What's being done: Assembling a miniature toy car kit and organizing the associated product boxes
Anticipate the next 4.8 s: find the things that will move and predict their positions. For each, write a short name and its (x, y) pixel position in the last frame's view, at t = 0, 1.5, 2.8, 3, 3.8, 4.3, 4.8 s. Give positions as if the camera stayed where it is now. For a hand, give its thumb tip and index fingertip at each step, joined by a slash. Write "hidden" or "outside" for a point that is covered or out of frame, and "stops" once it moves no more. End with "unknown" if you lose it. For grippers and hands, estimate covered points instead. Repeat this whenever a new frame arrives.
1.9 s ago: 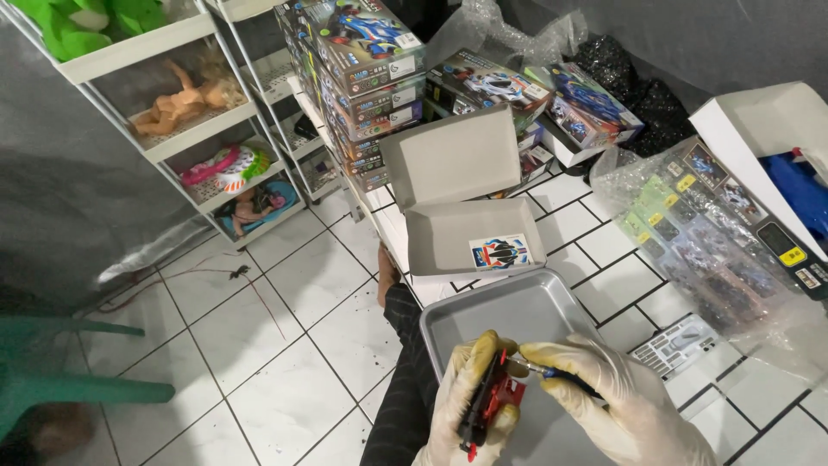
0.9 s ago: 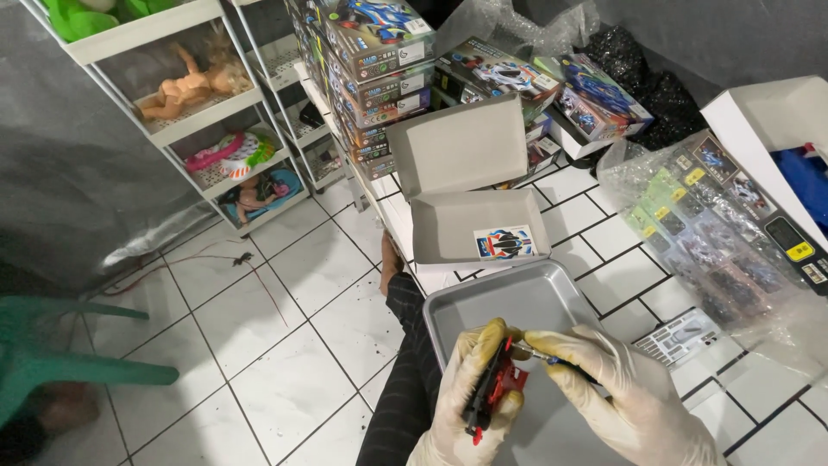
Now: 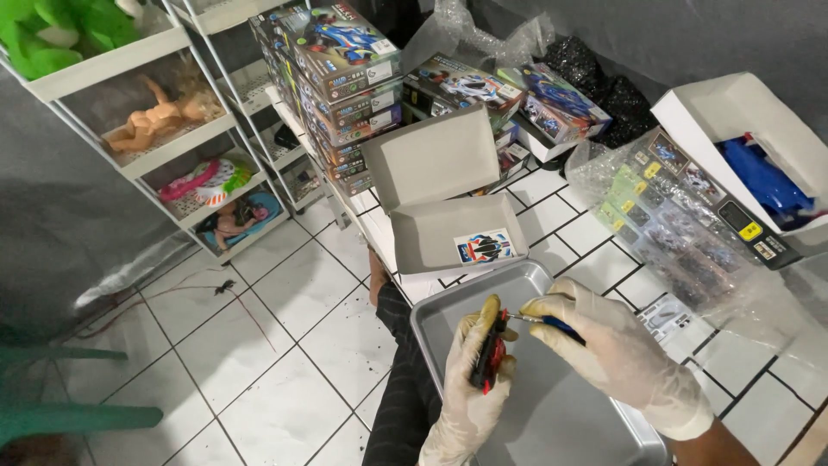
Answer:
blue-handled screwdriver: (549, 322) (555, 338) (553, 345) (553, 342) (558, 340) stops
small red roller: (505, 315) (514, 320) (516, 323) (519, 324) (520, 323) (516, 322) (513, 320)
left hand: (503, 373)/(500, 304) (508, 380)/(509, 308) (505, 376)/(515, 316) (508, 375)/(518, 313) (510, 376)/(521, 316) (506, 375)/(515, 319) (509, 373)/(512, 308)
right hand: (537, 338)/(530, 312) (549, 350)/(535, 321) (540, 351)/(538, 318) (552, 355)/(544, 325) (549, 351)/(545, 323) (554, 352)/(548, 309) (558, 344)/(555, 323)

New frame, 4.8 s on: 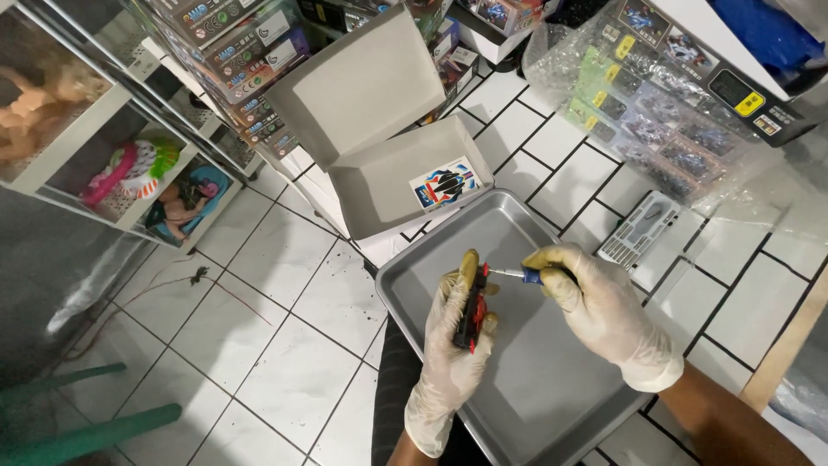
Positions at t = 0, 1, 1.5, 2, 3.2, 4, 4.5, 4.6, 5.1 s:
black toy car chassis: (467, 311) (465, 309) (462, 313) (455, 316) (450, 309) (454, 314) (459, 315) (458, 317) (461, 305)
red toy car body shell: (479, 312) (475, 312) (474, 314) (473, 321) (463, 303) (467, 307) (470, 306) stops
blue-handled screwdriver: (534, 276) (531, 279) (552, 278) (538, 274) (520, 332) (519, 338) (524, 337) (522, 337) (515, 330)
small red roller: (472, 346) (468, 342) (464, 344) hidden (458, 335) (462, 339) (469, 338) (467, 339) (473, 335)
left hand: (490, 328)/(478, 260) (485, 331)/(480, 265) (480, 337)/(479, 265) (483, 335)/(467, 261) (482, 328)/(448, 253) (486, 325)/(466, 262) (490, 324)/(470, 262) (489, 323)/(470, 261) (492, 317)/(475, 253)
right hand: (539, 284)/(533, 262) (532, 292)/(526, 263) (538, 297)/(541, 270) (531, 290)/(523, 263) (516, 345)/(499, 324) (514, 350)/(496, 332) (518, 349)/(500, 331) (518, 349)/(501, 329) (511, 342)/(503, 320)

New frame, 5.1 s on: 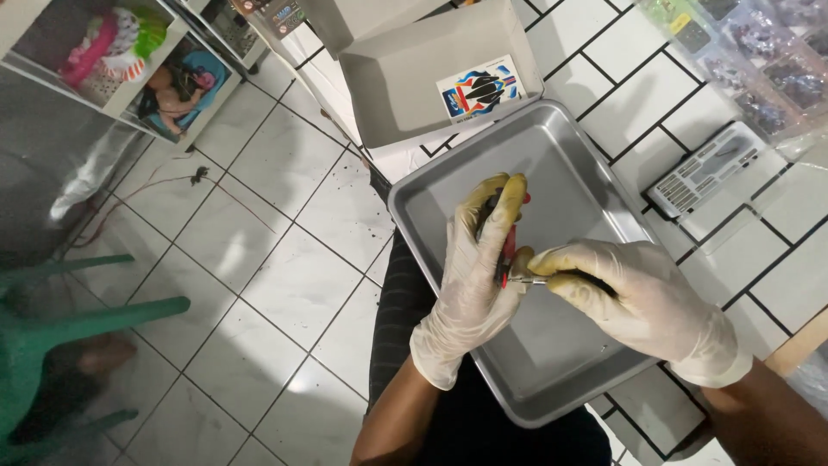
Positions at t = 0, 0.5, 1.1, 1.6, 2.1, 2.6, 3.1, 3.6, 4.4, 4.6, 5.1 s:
black toy car chassis: (497, 246) (497, 248) (485, 247) (475, 242) (496, 228) (497, 231) (469, 244) (486, 236) (469, 235) (469, 237) (444, 225)
red toy car body shell: (510, 242) (504, 247) (494, 239) (481, 235) (483, 237) (486, 239) (488, 241) (501, 229) (482, 224) (481, 226) (457, 213)
blue-handled screwdriver: (556, 280) (552, 275) (573, 250) (558, 269) (560, 239) (558, 242) (582, 262) (576, 263) (578, 248) (573, 250) (589, 243)
small red roller: (505, 280) (504, 279) (495, 272) (491, 275) (528, 281) stops
left hand: (530, 263)/(525, 187) (516, 265)/(515, 187) (506, 253)/(478, 177) (496, 251)/(457, 179) (531, 263)/(498, 190) (527, 275)/(503, 197) (427, 226)/(468, 193) (493, 256)/(502, 201) (518, 247)/(486, 201) (527, 233)/(486, 203) (490, 216)/(455, 194)
right hand: (549, 292)/(544, 267) (546, 302)/(539, 267) (560, 269)/(558, 231) (564, 279)/(554, 243) (558, 258)/(547, 221) (549, 263)/(540, 226) (532, 296)/(536, 238) (535, 284)/(542, 235) (539, 265)/(564, 248) (542, 259)/(557, 263) (552, 242)/(570, 245)

